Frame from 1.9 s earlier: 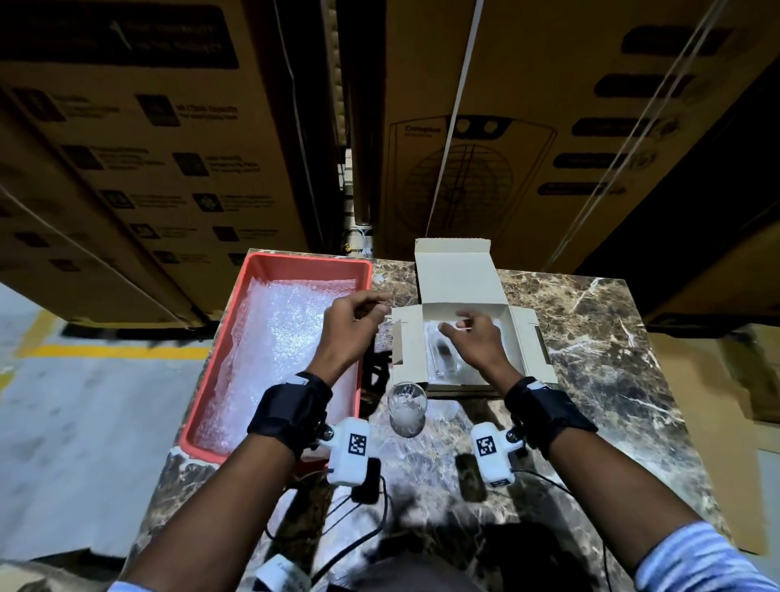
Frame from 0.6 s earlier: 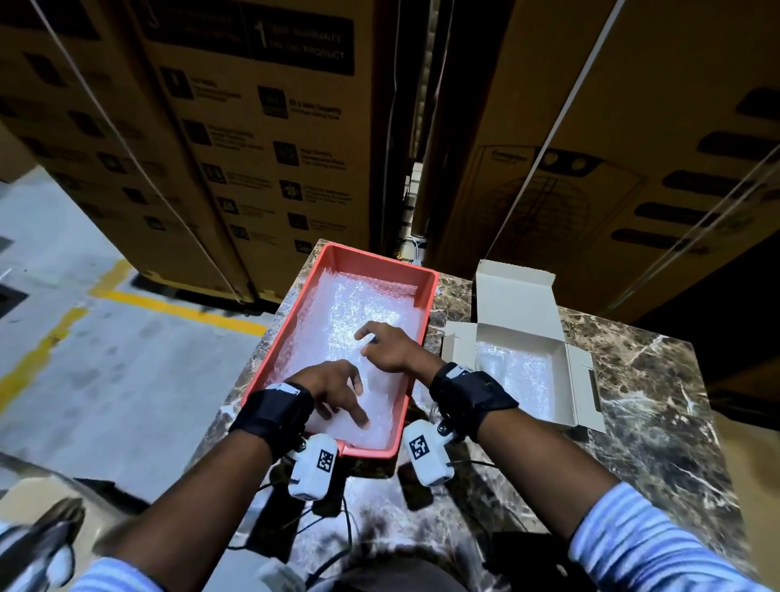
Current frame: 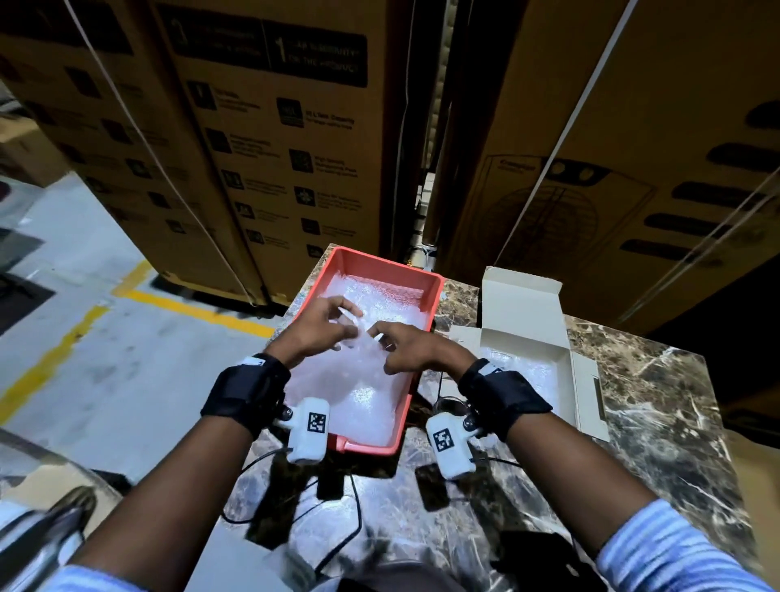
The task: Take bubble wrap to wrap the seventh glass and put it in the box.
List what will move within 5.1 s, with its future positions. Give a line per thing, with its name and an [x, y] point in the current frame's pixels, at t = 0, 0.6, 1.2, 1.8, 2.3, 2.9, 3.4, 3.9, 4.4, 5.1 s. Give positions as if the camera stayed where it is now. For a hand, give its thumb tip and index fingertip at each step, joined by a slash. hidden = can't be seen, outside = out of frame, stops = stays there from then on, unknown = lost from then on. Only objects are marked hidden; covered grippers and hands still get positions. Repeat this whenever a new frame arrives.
bubble wrap sheet: [360, 360] [388, 325] [539, 359] [663, 461] [691, 546] outside outside outside outside [696, 591]
left hand: [352, 331]/[358, 322] [368, 259]/[377, 281] [508, 358]/[498, 339] [565, 363]/[573, 363] [578, 409]/[582, 406] [566, 496]/[558, 454] outside/[590, 529] outside/[601, 573] outside [607, 554]/[604, 560]
right hand: [389, 367]/[367, 338] [429, 278]/[423, 286] [584, 302]/[570, 301] [704, 474]/[692, 450] [772, 528]/[765, 481] [700, 581]/[701, 547] [708, 590]/[703, 555] outside outside outside

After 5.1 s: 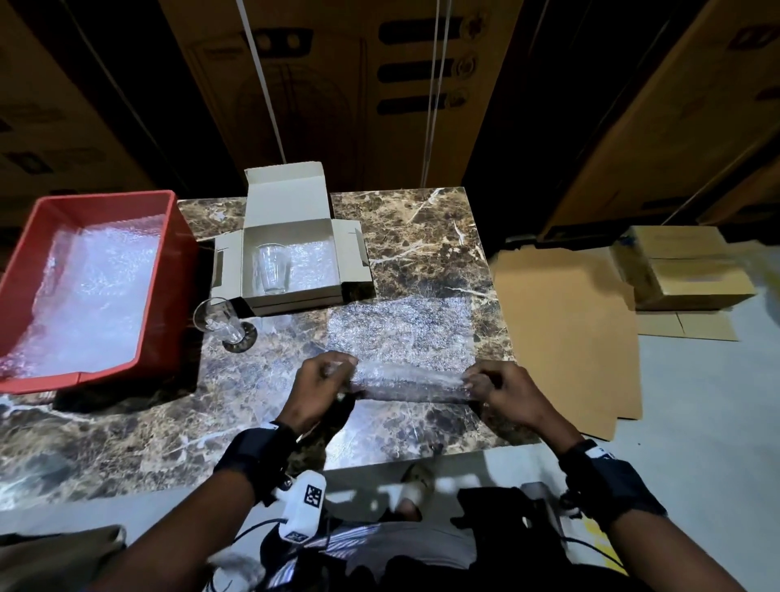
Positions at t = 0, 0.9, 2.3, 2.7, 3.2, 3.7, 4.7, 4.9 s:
bubble wrap sheet: [405, 354] [402, 332] [397, 334] [395, 335] [395, 333] [402, 329] [396, 330] [395, 329]
left hand: [354, 361]/[357, 367] [338, 341]/[336, 335] [381, 365]/[372, 321] [369, 371]/[350, 317] [376, 373]/[359, 314] [387, 381]/[385, 354] [332, 329]/[334, 315] [330, 326]/[328, 306]
right hand: [468, 386]/[461, 382] [465, 310]/[464, 306] [400, 349]/[409, 312] [422, 338]/[444, 304] [414, 356]/[420, 325] [418, 362]/[424, 363] [455, 326]/[453, 313] [456, 319]/[459, 310]

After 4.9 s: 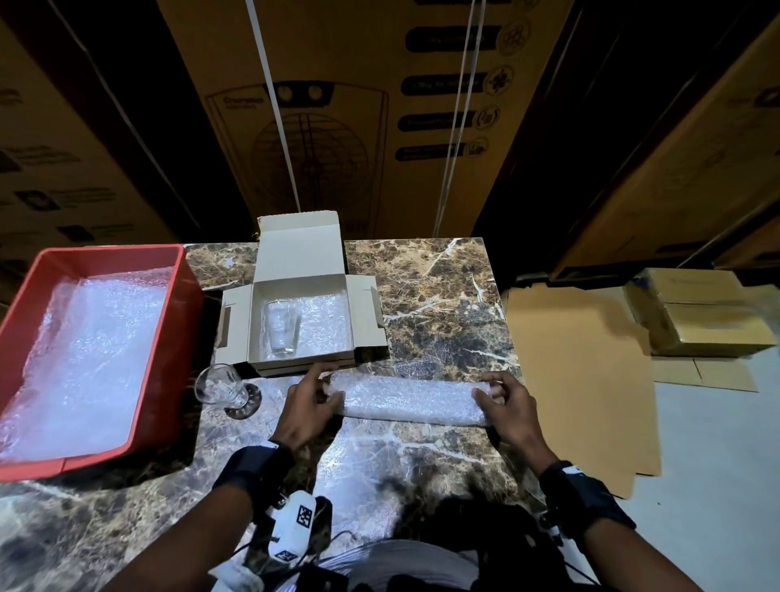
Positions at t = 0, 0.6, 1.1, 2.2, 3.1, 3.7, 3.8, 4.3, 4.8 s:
bubble wrap sheet: [411, 399] [412, 402] [410, 404] [415, 404] [407, 412] [412, 412] [413, 412] [403, 406] [421, 417]
left hand: [340, 394]/[339, 371] [372, 393]/[367, 380] [392, 442]/[390, 395] [388, 445]/[391, 409] [339, 398]/[341, 399] [344, 386]/[337, 378] [346, 387]/[337, 380] [441, 461]/[445, 411] [394, 449]/[395, 399]
right hand: [477, 391]/[480, 380] [453, 391]/[457, 369] [413, 436]/[420, 393] [439, 424]/[441, 426] [474, 427]/[470, 432] [482, 427]/[486, 432] [479, 430]/[486, 427] [452, 446]/[442, 424] [482, 469]/[466, 437]

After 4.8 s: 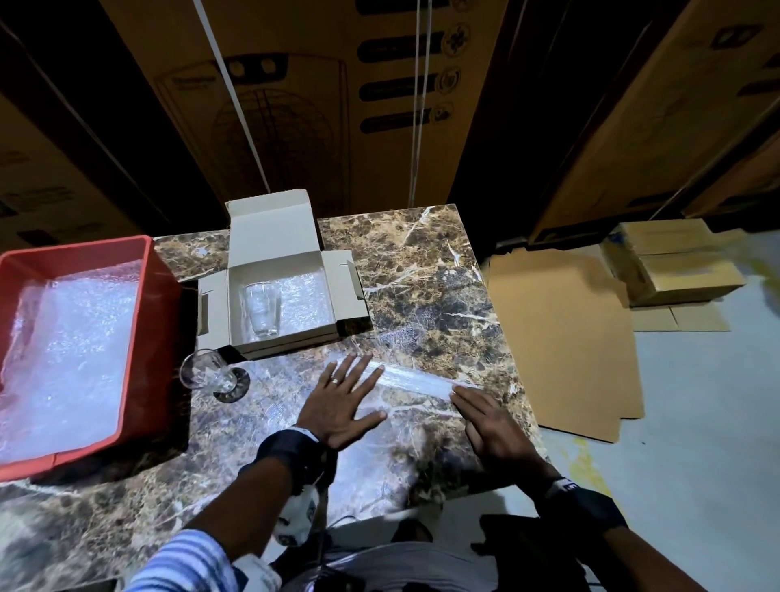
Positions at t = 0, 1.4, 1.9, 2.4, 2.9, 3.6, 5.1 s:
bubble wrap sheet: [408, 381] [389, 401] [385, 388] [386, 388] [389, 384] [392, 384] [390, 377]
left hand: [384, 413]/[381, 367] [414, 423]/[412, 415] [394, 386]/[388, 399] [374, 365]/[368, 376] [381, 359]/[370, 368] [374, 369]/[378, 362] [383, 382]/[377, 361]
right hand: [470, 423]/[453, 395] [421, 436]/[405, 387] [401, 406]/[402, 417] [396, 394]/[409, 408] [396, 394]/[405, 401] [412, 429]/[401, 405] [397, 372]/[414, 390]

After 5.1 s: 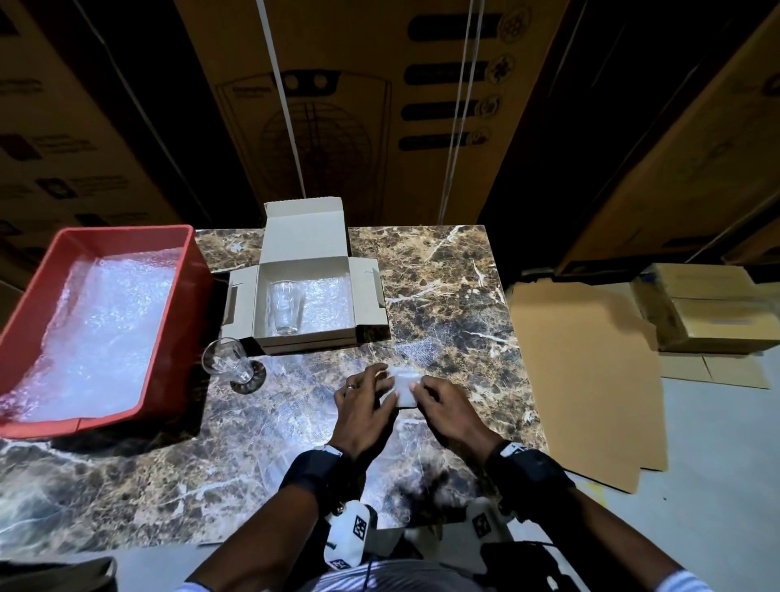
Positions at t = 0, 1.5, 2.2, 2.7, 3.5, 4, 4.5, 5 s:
bubble wrap sheet: [403, 387] [400, 379] [402, 394] [402, 396] [385, 385] [305, 369] [258, 350] [258, 339]
clear drinking glass: [228, 361] [228, 361] [228, 361] [228, 361] [228, 361] [228, 361] [238, 363] [245, 358]
left hand: [396, 391]/[392, 369] [398, 390]/[394, 380] [398, 392]/[389, 381] [403, 398]/[402, 391] [379, 380]/[371, 390] [299, 361]/[294, 372] [246, 357]/[231, 335] [248, 367]/[214, 327]
right hand: [410, 383]/[426, 403] [406, 393]/[400, 382] [411, 392]/[410, 385] [410, 389]/[423, 398] [391, 390]/[389, 390] [303, 366]/[299, 353] [261, 354]/[261, 337] [255, 346]/[255, 331]

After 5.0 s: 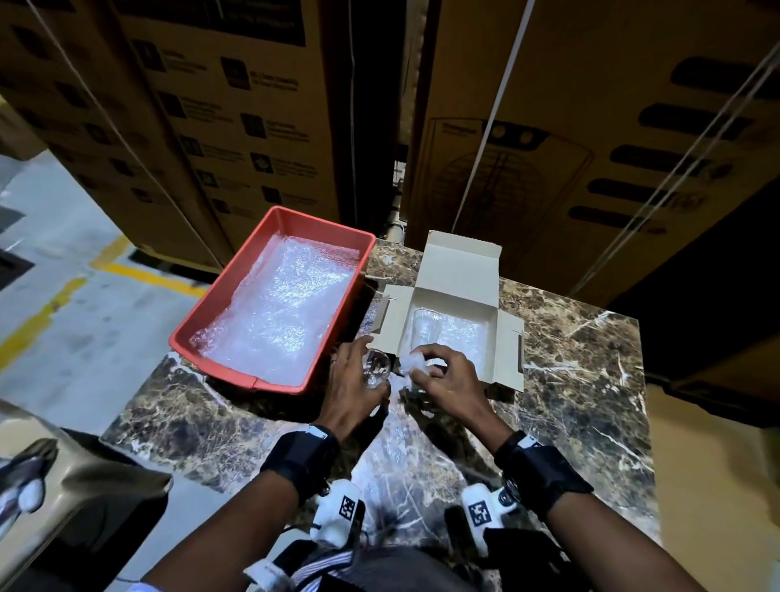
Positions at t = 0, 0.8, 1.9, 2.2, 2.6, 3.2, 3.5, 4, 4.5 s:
bubble wrap sheet: [413, 365] [424, 390] [416, 400] stops
clear drinking glass: [377, 369] [417, 405] [403, 403] [410, 405] [415, 404] stops
left hand: [389, 383]/[372, 335] [429, 424]/[430, 373] [419, 434]/[419, 399] [424, 430]/[422, 391] [423, 432]/[422, 398] [417, 425]/[421, 398] [415, 432]/[419, 400] [416, 430]/[418, 401] [426, 440]/[424, 384]
right hand: [409, 370]/[412, 356] [430, 398]/[427, 386] [416, 429]/[411, 399] [422, 429]/[424, 423] [421, 435]/[419, 425] [423, 453]/[428, 445] [421, 459]/[428, 450] [426, 456]/[423, 432] [425, 434]/[416, 410]

